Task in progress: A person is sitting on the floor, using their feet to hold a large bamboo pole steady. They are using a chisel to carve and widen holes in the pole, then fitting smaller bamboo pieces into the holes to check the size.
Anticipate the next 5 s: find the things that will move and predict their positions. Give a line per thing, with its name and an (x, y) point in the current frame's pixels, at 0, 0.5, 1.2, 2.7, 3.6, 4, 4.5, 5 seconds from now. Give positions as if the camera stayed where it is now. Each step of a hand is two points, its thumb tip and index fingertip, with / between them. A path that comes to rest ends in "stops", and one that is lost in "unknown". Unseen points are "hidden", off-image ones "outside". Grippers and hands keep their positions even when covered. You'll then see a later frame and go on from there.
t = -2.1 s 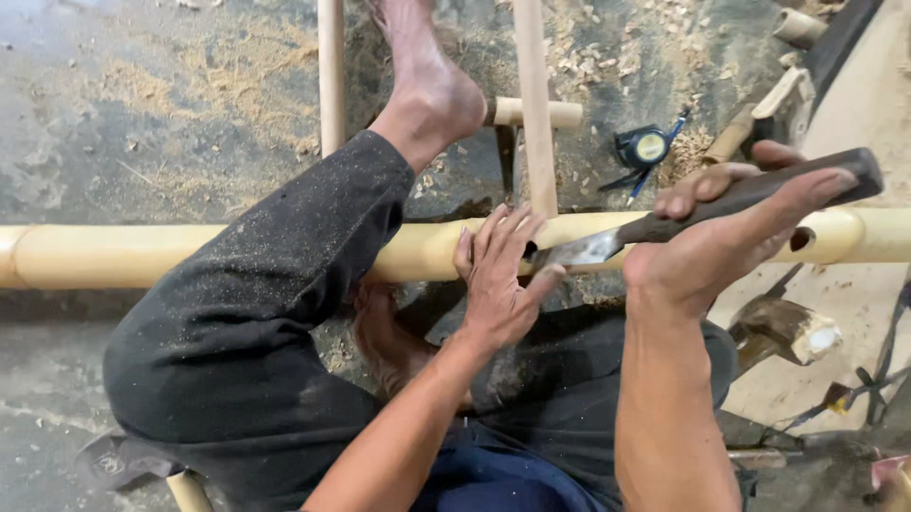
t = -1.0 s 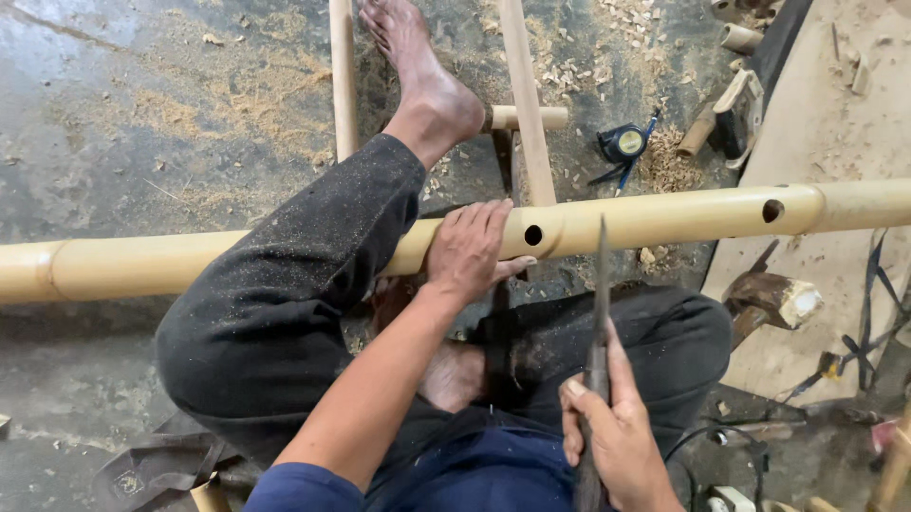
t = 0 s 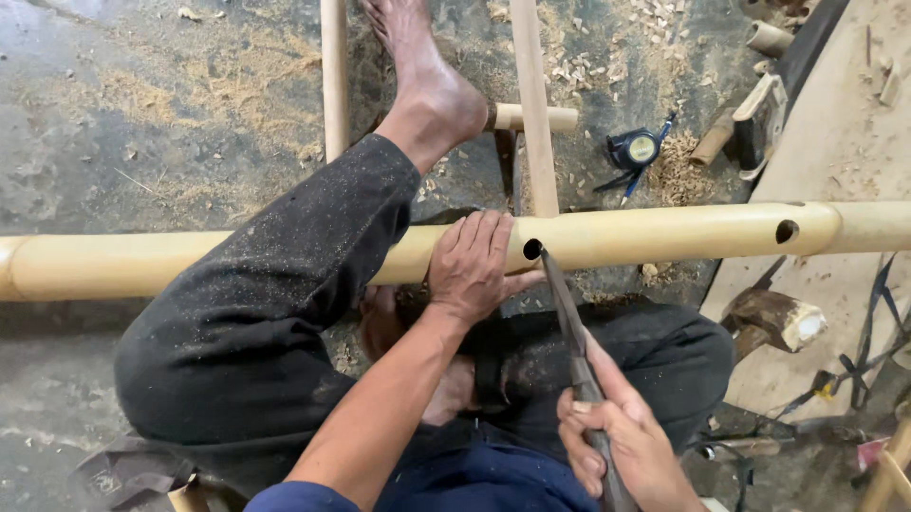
carving knife with dark handle: (584, 377) (610, 362) (630, 360) (586, 352) (562, 386) (595, 369) (601, 399) (592, 354)
left hand: (555, 280)/(509, 224) (556, 274)/(510, 224) (553, 274)/(513, 223) (535, 267)/(508, 221) (546, 277)/(504, 223) (507, 276)/(509, 224) (524, 290)/(509, 218) (551, 261)/(505, 215)
right hand: (577, 420)/(579, 333) (624, 405)/(598, 335) (629, 387)/(594, 315) (576, 378)/(571, 302) (554, 420)/(566, 338) (592, 412)/(579, 328) (590, 437)/(607, 368) (594, 403)/(577, 309)

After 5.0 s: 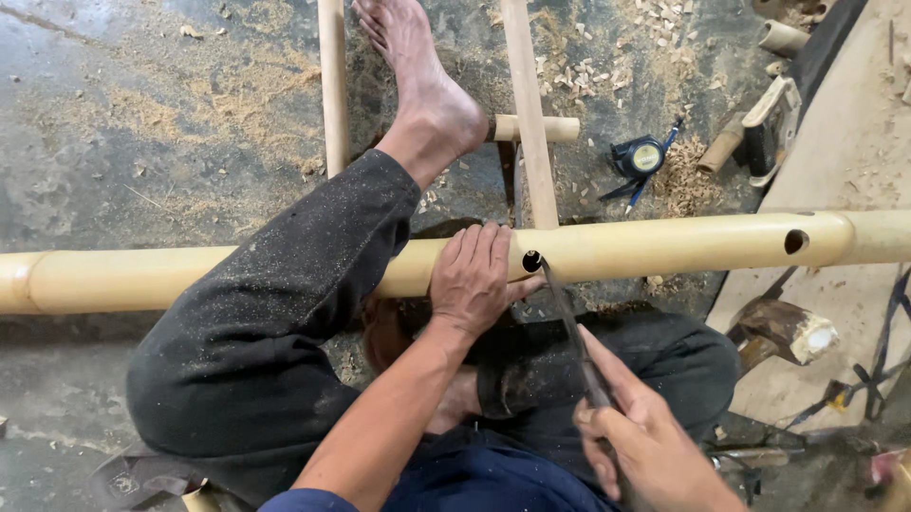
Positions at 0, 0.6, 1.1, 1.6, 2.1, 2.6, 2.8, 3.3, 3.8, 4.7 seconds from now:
carving knife with dark handle: (592, 381) (640, 364) (567, 396) (594, 398) (634, 390) (658, 350) (658, 349) (664, 351) (644, 351) (609, 153)
left hand: (552, 284)/(506, 238) (556, 270)/(509, 241) (547, 291)/(510, 243) (549, 299)/(512, 246) (556, 313)/(518, 243) (538, 303)/(533, 281) (532, 307)/(531, 275) (528, 304)/(519, 271) (527, 321)/(504, 254) (590, 295)/(535, 241)
right hand: (592, 432)/(578, 334) (641, 402)/(588, 322) (566, 416)/(561, 336) (581, 430)/(574, 341) (636, 437)/(615, 361) (641, 389)/(650, 354) (640, 389)/(649, 352) (646, 388)/(651, 351) (633, 405)/(647, 361) (599, 158)/(614, 94)

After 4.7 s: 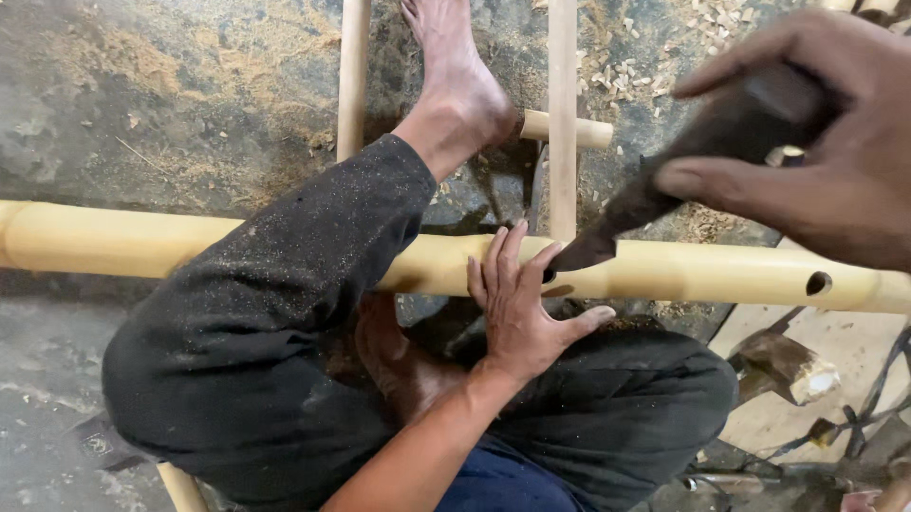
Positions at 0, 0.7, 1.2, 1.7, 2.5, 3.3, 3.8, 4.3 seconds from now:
carving knife with dark handle: (669, 185) (665, 161) (682, 194) (727, 256) (679, 165) (607, 276) (651, 182) (738, 284)
left hand: (609, 321)/(557, 255) (596, 296)/(565, 275) (585, 300)/(572, 276) (594, 320)/(561, 259) (613, 323)/(565, 251) (576, 301)/(555, 278) (589, 302)/(567, 265) (597, 327)/(566, 276)
right hand: (657, 189)/(687, 117) (740, 23)/(770, 13) (786, 85)/(793, 77) outside/(837, 239) (781, 34)/(753, 82) (529, 321)/(537, 302) (651, 74)/(662, 85) outside/(870, 256)

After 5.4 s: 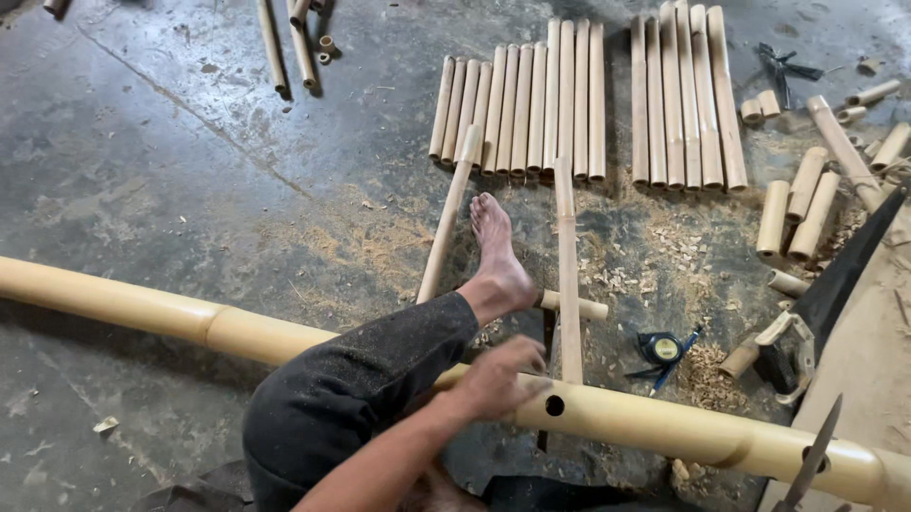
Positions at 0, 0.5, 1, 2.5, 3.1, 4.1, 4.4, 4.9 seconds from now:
carving knife with dark handle: hidden hidden (785, 490) outside outside outside outside outside
thin bamboo stick: (448, 216) (448, 218) (434, 201) (578, 250) (586, 276) (666, 279) (669, 300) (647, 322)
left hand: (547, 387)/(540, 375) (442, 284)/(426, 273) (530, 296)/(522, 265) (576, 432)/(565, 394) (573, 438)/(564, 410) (627, 417)/(608, 382) (667, 384)/(644, 379) (566, 420)/(555, 372)

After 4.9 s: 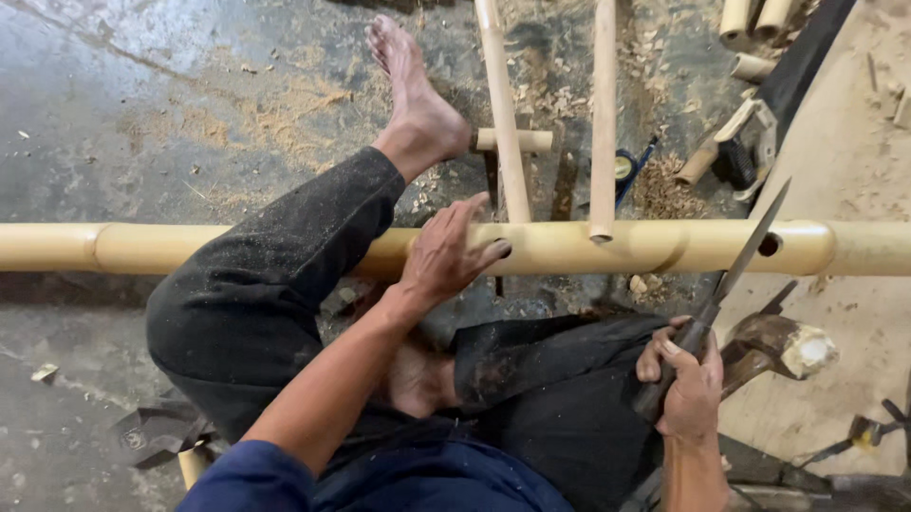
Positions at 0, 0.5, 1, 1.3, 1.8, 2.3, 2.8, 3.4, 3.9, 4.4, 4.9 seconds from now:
carving knife with dark handle: (706, 313) (534, 369) (530, 342) (526, 346) (590, 311) (552, 327) (536, 330) (513, 342) (577, 303) (520, 124) (469, 108)
left hand: (509, 254)/(491, 205) (501, 277)/(473, 228) (498, 254)/(464, 227) (504, 270)/(466, 225) (504, 276)/(466, 228) (500, 264)/(471, 225) (491, 260)/(470, 225) (494, 263)/(469, 220) (500, 271)/(468, 218) (536, 276)/(492, 231) (529, 254)/(504, 232)
right hand: (670, 348)/(674, 334) (518, 411)/(549, 348) (518, 388)/(520, 309) (528, 385)/(531, 323) (616, 351)/(570, 299) (551, 349)/(528, 290) (529, 356)/(530, 291) (515, 368)/(517, 309) (585, 343)/(569, 288) (515, 116)/(533, 69) (459, 31)/(479, 61)

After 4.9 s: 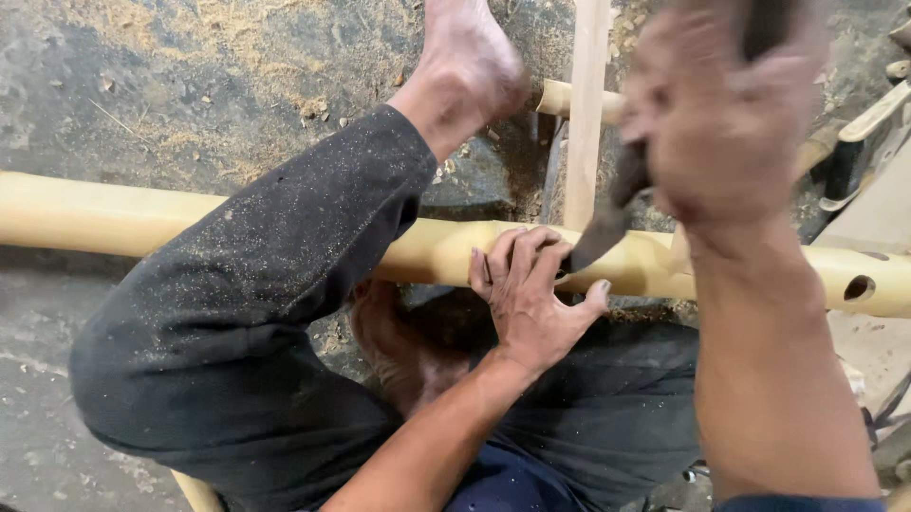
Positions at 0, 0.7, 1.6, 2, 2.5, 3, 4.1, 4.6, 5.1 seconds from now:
carving knife with dark handle: (633, 171) (724, 265) (727, 229) (596, 300) (600, 136) (688, 195) (701, 216) (733, 320) outside
left hand: (603, 300)/(575, 266) (580, 305)/(582, 282) (627, 315)/(570, 274) (595, 317)/(547, 260) (607, 303)/(573, 265) (605, 319)/(577, 266) (617, 331)/(571, 266) (609, 333)/(569, 268) (586, 320)/(564, 297)
right hand: (678, 30)/(667, 71) outside/(858, 239) (774, 220)/(745, 219) (516, 303)/(532, 277) (526, 60)/(548, 28) (635, 156)/(690, 99) (707, 194)/(673, 182) (776, 327)/(734, 263) outside

